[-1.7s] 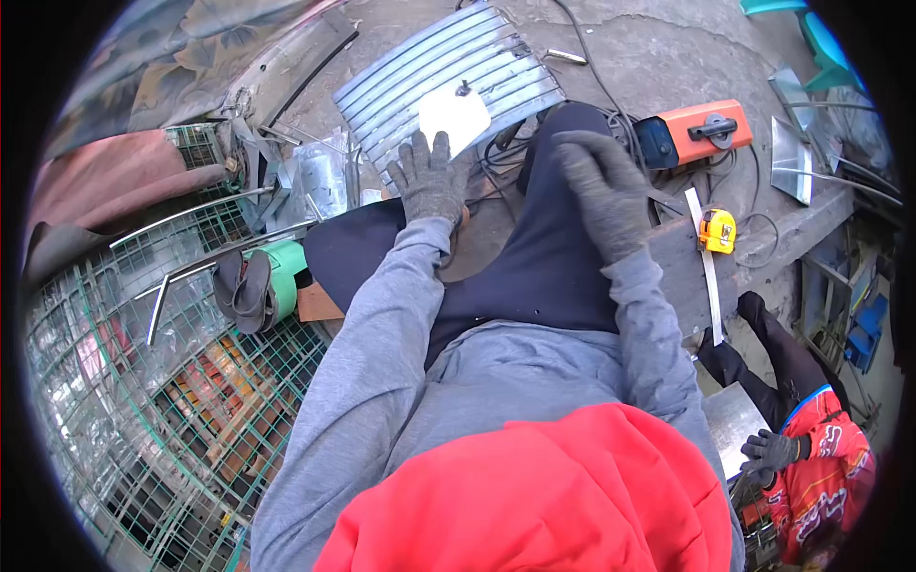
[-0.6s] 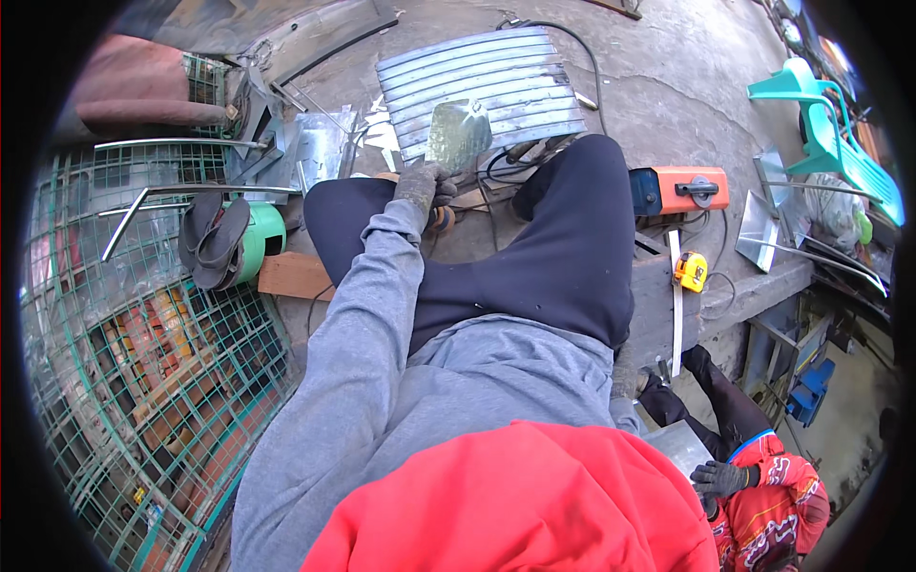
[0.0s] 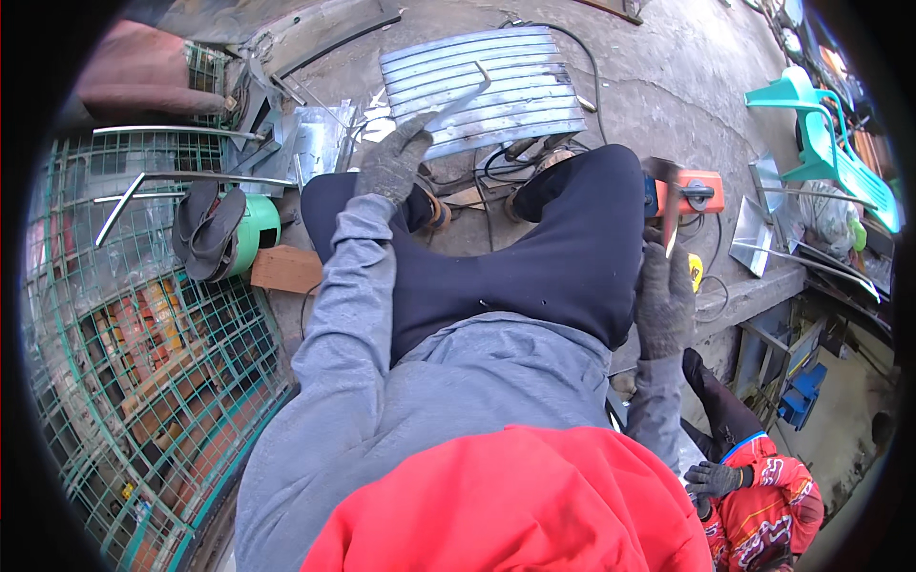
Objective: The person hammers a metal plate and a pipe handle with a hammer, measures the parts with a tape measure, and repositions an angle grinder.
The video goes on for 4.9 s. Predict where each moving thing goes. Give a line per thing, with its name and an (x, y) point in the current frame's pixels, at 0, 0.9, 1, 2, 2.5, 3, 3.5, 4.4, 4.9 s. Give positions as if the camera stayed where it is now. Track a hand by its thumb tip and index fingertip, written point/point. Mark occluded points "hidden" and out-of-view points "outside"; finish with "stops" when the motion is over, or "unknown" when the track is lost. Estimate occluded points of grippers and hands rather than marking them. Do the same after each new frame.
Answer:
pointed steel trowel blade with welded stem: (447, 112) (416, 129) (416, 128) (441, 112) (434, 120) stops
chipping hammer with steel pipe handle: (670, 212) (484, 156) (484, 156) (502, 144) (483, 136) (496, 130) (498, 134) (491, 151) (502, 136)
left hand: (428, 142)/(432, 128) (395, 137)/(385, 102) (398, 134)/(384, 95) (411, 63)/(398, 53) (390, 74)/(384, 68) (389, 72)/(384, 67) (393, 73)/(385, 67) stops
right hand: (652, 252)/(653, 237) (497, 178)/(507, 164) (496, 179)/(507, 165) (507, 167)/(520, 156) (499, 164)/(509, 153) (515, 159)/(516, 148) (513, 162)/(515, 154) (510, 184)/(518, 176) (513, 171)/(524, 159)

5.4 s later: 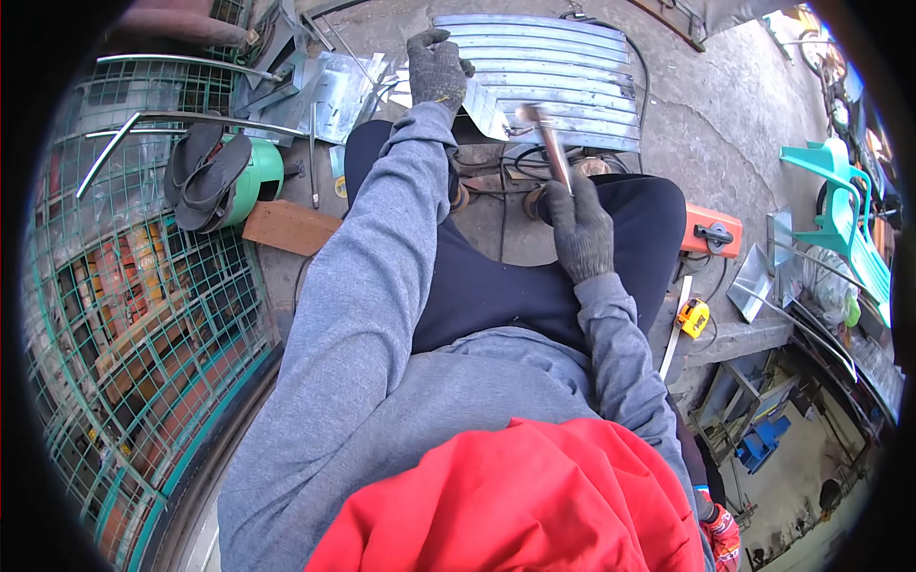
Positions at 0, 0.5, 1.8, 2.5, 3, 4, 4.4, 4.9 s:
pointed steel trowel blade with welded stem: (484, 110) (471, 108) (516, 143) (563, 156) (569, 205) (552, 308) (512, 300) (512, 293)
chipping hammer with steel pipe handle: (552, 149) (560, 142) (564, 132) (575, 158) (585, 162) (628, 180) (684, 284) (544, 284)
left hand: (452, 47)/(442, 36) (425, 53)/(424, 42) (501, 165)/(499, 180) (516, 249)/(521, 228) (501, 302)/(507, 280) (588, 384)/(609, 247) (349, 288)/(541, 181) (367, 234)/(547, 195)
right hand: (554, 187)/(562, 177) (563, 185)/(568, 180) (563, 170)/(565, 164) (571, 170)/(570, 167) (571, 171)/(570, 166) (599, 266)/(625, 224) (671, 380)/(677, 302) (562, 339)/(589, 295)

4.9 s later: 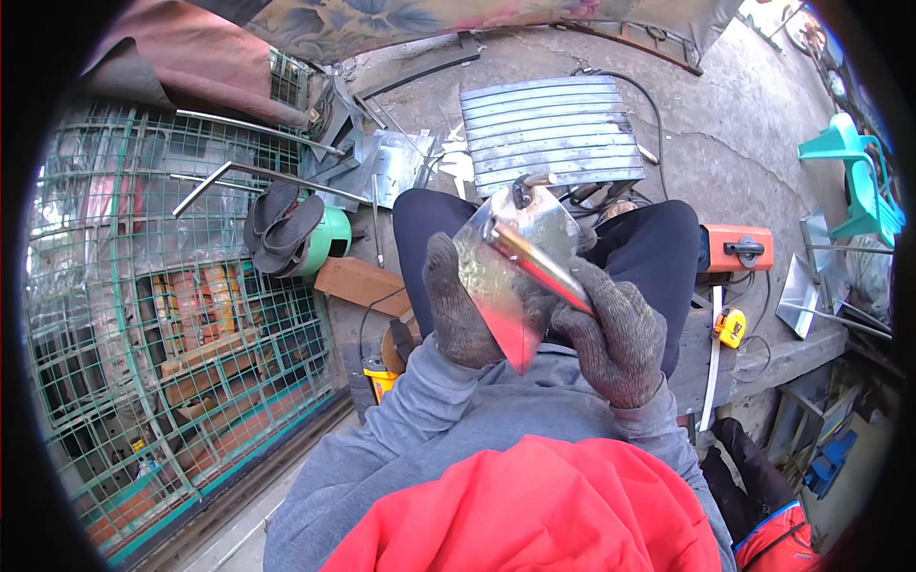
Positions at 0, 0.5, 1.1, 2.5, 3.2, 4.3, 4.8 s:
pointed steel trowel blade with welded stem: (515, 272) (520, 271) (513, 285) (523, 258) (509, 258) (515, 253) (517, 251)
chipping hammer with steel pipe handle: (544, 269) (523, 316) (544, 277) (580, 263) (566, 260) (664, 306) (665, 269)
left hand: (413, 236)/(528, 198) (421, 242)/(519, 216) (418, 240)/(519, 204) (548, 319)/(517, 208) (518, 293)/(511, 199) (565, 321)/(488, 170) (548, 282)/(476, 179)
right hand: (568, 316)/(580, 272) (560, 346)/(565, 292) (558, 332)/(564, 278) (587, 334)/(595, 291) (584, 331)/(585, 291) (616, 355)/(618, 313) (645, 342)/(619, 304)

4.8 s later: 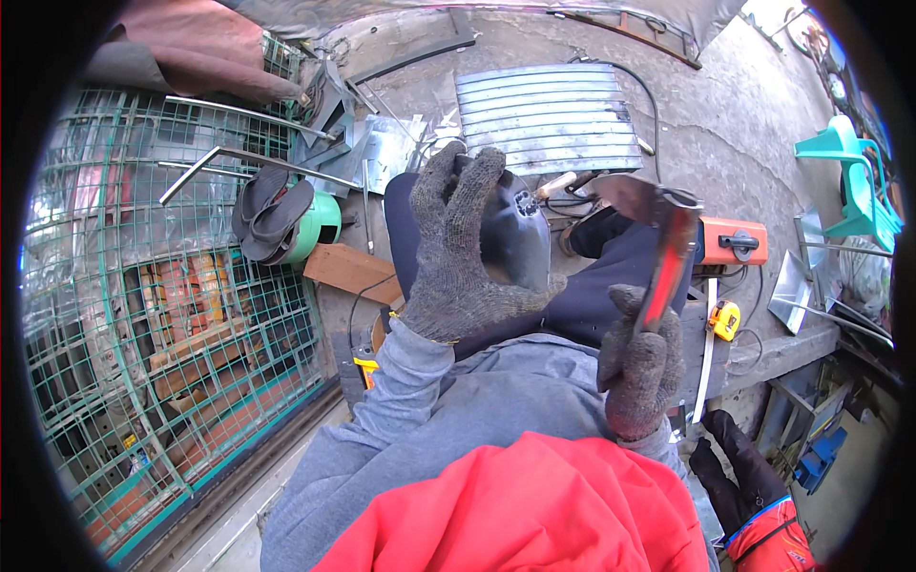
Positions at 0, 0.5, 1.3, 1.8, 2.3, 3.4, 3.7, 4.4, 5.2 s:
pointed steel trowel blade with welded stem: (517, 237) (513, 238) (504, 258) (517, 260) (520, 253) (516, 247) (513, 260) (511, 289) (512, 251)
chipping hammer with steel pipe handle: (668, 260) (654, 295) (632, 244) (631, 273) (613, 251) (571, 241) (644, 234) (630, 244) (574, 256)
left hand: (547, 270)/(477, 161) (544, 263)/(487, 166) (483, 244)/(510, 203) (526, 334)/(511, 188) (535, 287)/(511, 193) (553, 305)/(514, 188) (520, 286)/(522, 199) (435, 256)/(544, 207) (537, 295)/(517, 200)
right hand: (648, 334)/(620, 295) (636, 373)/(624, 312) (628, 332)/(635, 279) (589, 334)/(604, 283) (592, 321)/(600, 278) (592, 318)/(602, 278) (620, 319)/(623, 276) (622, 324)/(612, 278) (587, 333)/(596, 287)

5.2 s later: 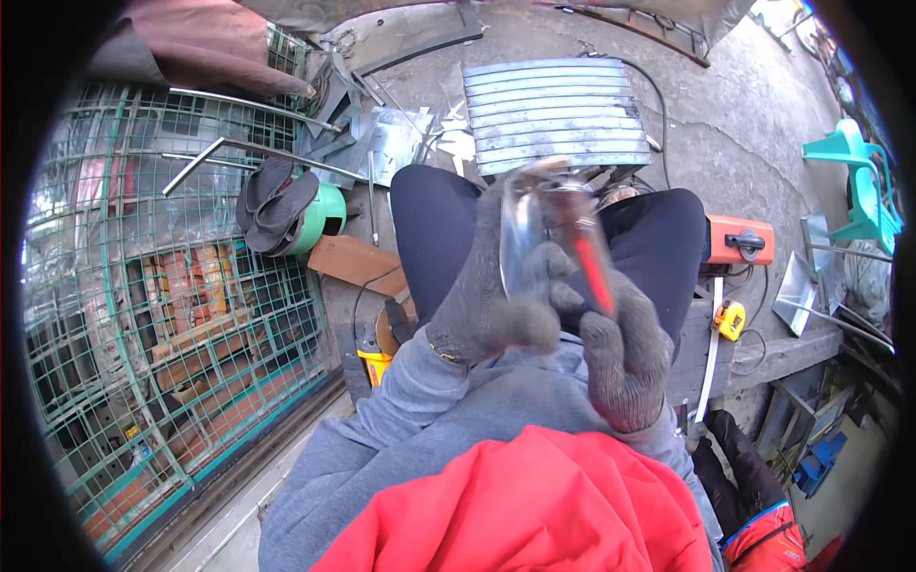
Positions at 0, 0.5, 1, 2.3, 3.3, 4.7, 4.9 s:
pointed steel trowel blade with welded stem: (522, 243) (521, 231) (516, 227) (524, 233) (515, 244) (513, 285) (506, 286)
chipping hammer with steel pipe handle: (585, 250) (666, 281) (585, 256) (650, 285) (647, 252) (640, 255) (635, 263)
left hand: (547, 288)/(528, 192) (567, 317)/(511, 182) (585, 327)/(495, 145) (588, 308)/(494, 153) (542, 269)/(533, 193) (454, 211)/(561, 235) (469, 207)/(554, 224)
right hand: (597, 329)/(607, 282) (606, 344)/(612, 304) (590, 332)/(604, 283) (630, 369)/(629, 303) (634, 338)/(633, 291) (626, 338)/(628, 296) (623, 346)/(625, 302)

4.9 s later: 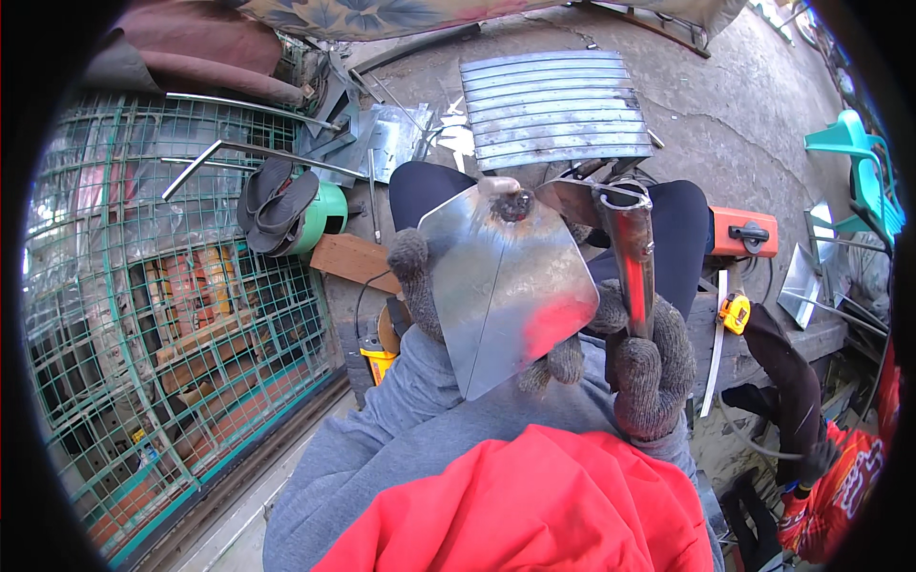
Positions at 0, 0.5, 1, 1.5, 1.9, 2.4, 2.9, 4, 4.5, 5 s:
pointed steel trowel blade with welded stem: (504, 283) (516, 240) (523, 233) (531, 239) (537, 246) (536, 245) (524, 241) (485, 220) (486, 214) (472, 241)
chipping hammer with steel pipe handle: (633, 257) (626, 223) (666, 241) (724, 260) (645, 235) (652, 217) (609, 211) (608, 239) (559, 241) (558, 243)
left hand: (464, 206)/(550, 219) (441, 184)/(517, 155) (465, 177)/(528, 145) (501, 196)/(509, 159) (520, 204)/(530, 163) (511, 206)/(513, 166) (497, 201)/(504, 169) (393, 168)/(459, 138) (387, 174)/(473, 140) (532, 209)/(526, 175)
right hand: (622, 341)/(624, 297) (643, 307)/(634, 263) (634, 316)/(623, 285) (687, 321)/(650, 279) (636, 298)/(626, 272) (646, 294)/(629, 266) (613, 288)/(608, 265) (604, 303)/(592, 287) (572, 309)/(583, 273) (572, 301)/(579, 273)

